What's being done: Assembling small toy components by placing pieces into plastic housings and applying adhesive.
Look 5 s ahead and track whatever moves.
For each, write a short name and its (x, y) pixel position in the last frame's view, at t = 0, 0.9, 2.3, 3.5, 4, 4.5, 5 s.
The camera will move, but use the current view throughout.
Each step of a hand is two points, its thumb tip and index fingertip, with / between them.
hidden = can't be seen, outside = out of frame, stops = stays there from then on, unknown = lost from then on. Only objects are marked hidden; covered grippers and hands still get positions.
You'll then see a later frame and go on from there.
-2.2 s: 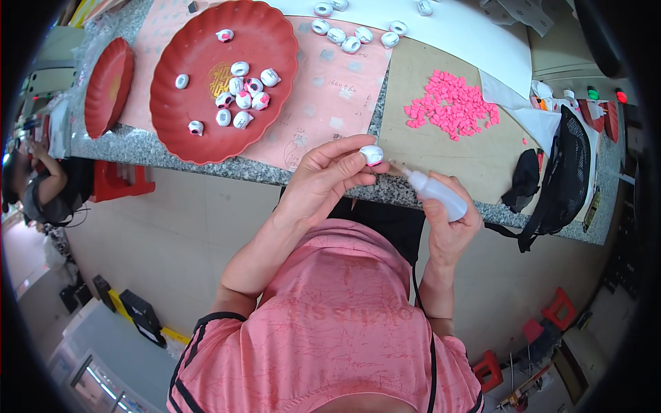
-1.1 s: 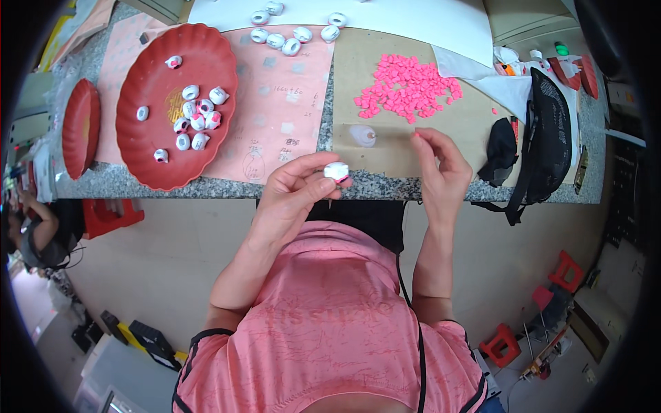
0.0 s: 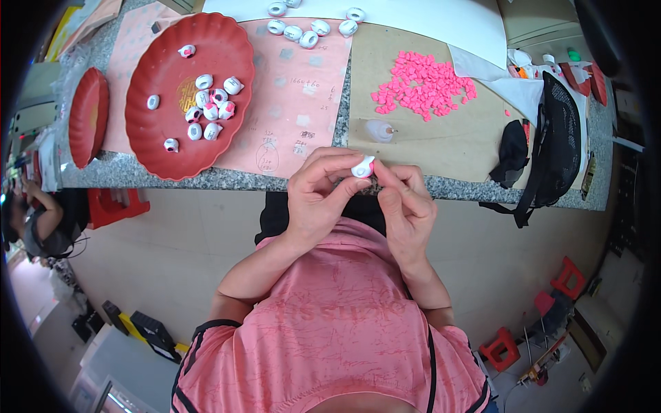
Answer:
translucent glue bottle: (380, 130) (380, 130) (417, 195) (412, 190) (409, 189) (414, 186) (383, 128)
white toy housing: (362, 167) (363, 180) (173, 90) stops
white toy housing: (309, 39) (309, 39) (337, 148) (337, 149) (342, 151) (339, 150) (334, 156)
left hand: (363, 181)/(364, 157) (357, 188)/(366, 172) (331, 155)/(336, 132) (332, 159)/(334, 137) (335, 160)/(338, 137) (334, 159)/(335, 137) (333, 167)/(337, 140)
right hand: (372, 190)/(379, 172) (368, 185)/(379, 176) (397, 201)/(416, 171) (393, 194)/(407, 169) (391, 193)/(406, 168) (402, 190)/(414, 163) (378, 138)/(390, 118)

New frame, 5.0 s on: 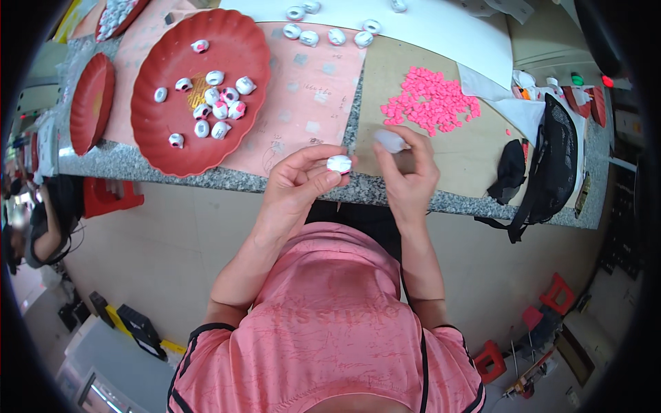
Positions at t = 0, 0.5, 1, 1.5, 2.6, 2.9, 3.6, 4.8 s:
translucent glue bottle: (389, 140) (384, 140) (384, 140) (384, 140) (384, 140) (384, 140) (411, 205) (415, 198)
white toy housing: (339, 164) (344, 169) (364, 177) (364, 186) (248, 71) (222, 48) stops
white toy housing: (337, 36) (337, 36) (337, 36) (337, 36) (337, 36) (336, 69) (334, 162) (338, 164)
left hand: (339, 176)/(344, 149) (344, 179)/(350, 155) (367, 190)/(364, 163) (364, 197)/(365, 180) (275, 116)/(268, 93) (332, 47)/(343, 32) (342, 177)/(341, 145) (345, 178)/(346, 150)
right hand: (382, 149)/(396, 131) (436, 136)/(441, 129) (392, 182)/(393, 172) (382, 188)/(387, 175) (385, 179)/(397, 168) (379, 153)/(396, 132) (396, 210)/(412, 183) (402, 201)/(414, 179)

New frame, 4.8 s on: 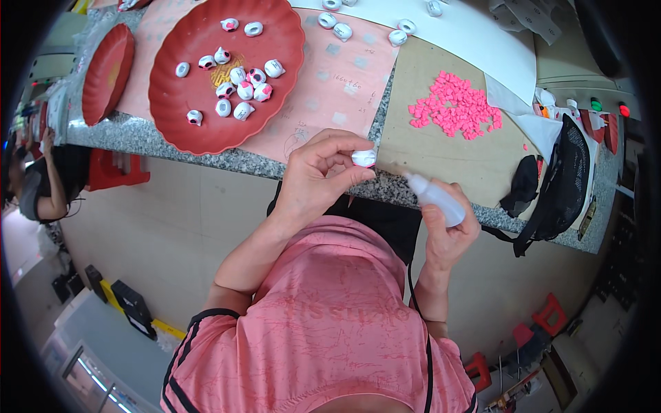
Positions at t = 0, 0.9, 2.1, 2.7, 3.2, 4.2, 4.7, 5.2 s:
translucent glue bottle: (437, 200) (407, 141) (407, 141) (407, 141) (407, 141) (444, 215) (439, 210) (440, 207)
white toy housing: (364, 158) (371, 169) (386, 184) (384, 182) (379, 177) (371, 166) stops
small pink plastic piece: hidden hidden (393, 187) (395, 183) (406, 169) stops
left hand: (368, 173)/(373, 144) (373, 184)/(379, 157) (379, 194)/(388, 172) (379, 192)/(387, 171) (375, 189)/(381, 166) (370, 179)/(370, 154) (369, 178)/(371, 153) unknown
right hand: (423, 202)/(435, 182) (460, 150)/(463, 133) (404, 190)/(408, 181) (404, 185)/(409, 177) (424, 170)/(424, 165) (423, 217)/(442, 194) (423, 213)/(436, 191) (424, 210)/(436, 188)

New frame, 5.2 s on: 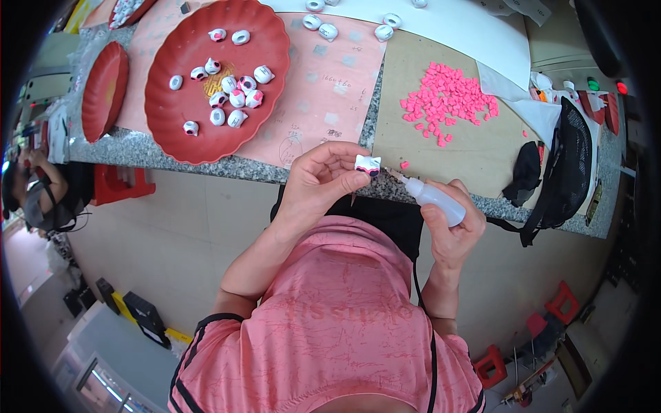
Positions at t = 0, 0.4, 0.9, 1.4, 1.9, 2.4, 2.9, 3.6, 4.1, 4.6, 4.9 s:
translucent glue bottle: (437, 201) (453, 196) (411, 137) (405, 137) stops
white toy housing: (365, 163) (365, 163) (365, 165) (368, 168) (379, 173) (377, 175) (378, 176) (378, 175) (380, 181) (379, 187) (374, 186)
small pink plastic piece: hidden hidden hidden hidden (404, 172) (386, 172) (386, 175) (385, 175) (385, 186) (378, 186) (373, 185)
right hand: (421, 205)/(433, 182) (429, 201)/(447, 176) (409, 152)/(422, 132) (455, 143)/(459, 137) (415, 179)/(417, 170) (400, 188)/(402, 176) (398, 189)/(405, 176) (393, 183)/(400, 174) (398, 184)/(407, 173) (390, 187)/(398, 185) (387, 187)/(395, 184)

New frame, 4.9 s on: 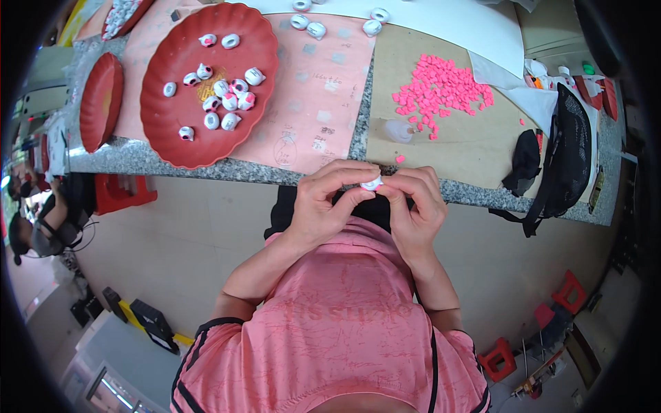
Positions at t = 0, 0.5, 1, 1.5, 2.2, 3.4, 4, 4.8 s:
translucent glue bottle: (399, 130) (399, 130) (418, 137) (460, 195) (434, 195) (437, 191) (438, 193) (420, 146)
white toy housing: (371, 183) (356, 178) (257, 57) stops
white toy housing: (372, 27) (372, 27) (373, 27) (357, 132) (366, 155) (363, 152) (367, 156) (358, 163)
small pink plastic piece: (370, 182) (362, 181) hidden hidden hidden (258, 54) stops
left hand: (368, 190)/(374, 173) (347, 184)/(348, 164) (377, 36)/(369, 15) (351, 138)/(363, 116) (366, 166)/(370, 140) (365, 162)/(368, 137) (365, 165)/(369, 140) (358, 175)/(361, 149)
right hand: (384, 183)/(392, 180) (383, 183)/(393, 175) (408, 145)/(423, 126) (435, 198)/(458, 170) (413, 200)/(429, 173) (423, 192)/(432, 170) (424, 193)/(432, 171) (416, 154)/(428, 136)

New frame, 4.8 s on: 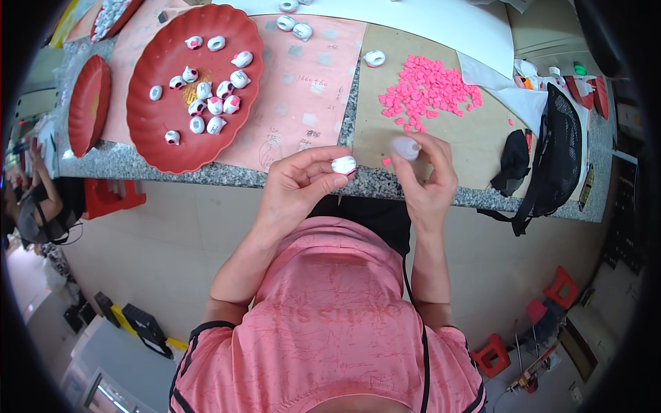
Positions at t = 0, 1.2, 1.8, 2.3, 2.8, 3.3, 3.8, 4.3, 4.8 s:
translucent glue bottle: (406, 148) (393, 139) (393, 139) (393, 139) (393, 139) (393, 139) (413, 150) (436, 177) (420, 204)
white toy housing: (344, 165) (362, 184) (365, 191) (355, 195) (234, 104) (305, 129) (236, 110) (172, 97) (172, 97)
white toy housing: (374, 58) (374, 58) (374, 58) (374, 58) (374, 58) (374, 58) (374, 58) (368, 108) (341, 158)
small pink plastic piece: (386, 161) (369, 188) hidden hidden (239, 101) (306, 130) hidden hidden hidden
left hand: (344, 177)/(347, 151) (359, 194)/(370, 174) (362, 197)/(372, 178) (351, 200)/(360, 184) (236, 116)/(232, 95) (295, 137)/(303, 112) (275, 85)/(267, 62) (360, 109)/(367, 90) (332, 160)/(343, 134)
right hand: (403, 156)/(414, 137) (380, 186)/(382, 181) (377, 187)/(384, 184) (367, 192)/(371, 188) (428, 165)/(422, 162) (408, 160)/(423, 145) (398, 157)/(420, 137) (415, 179)/(437, 158) (400, 211)/(422, 178)

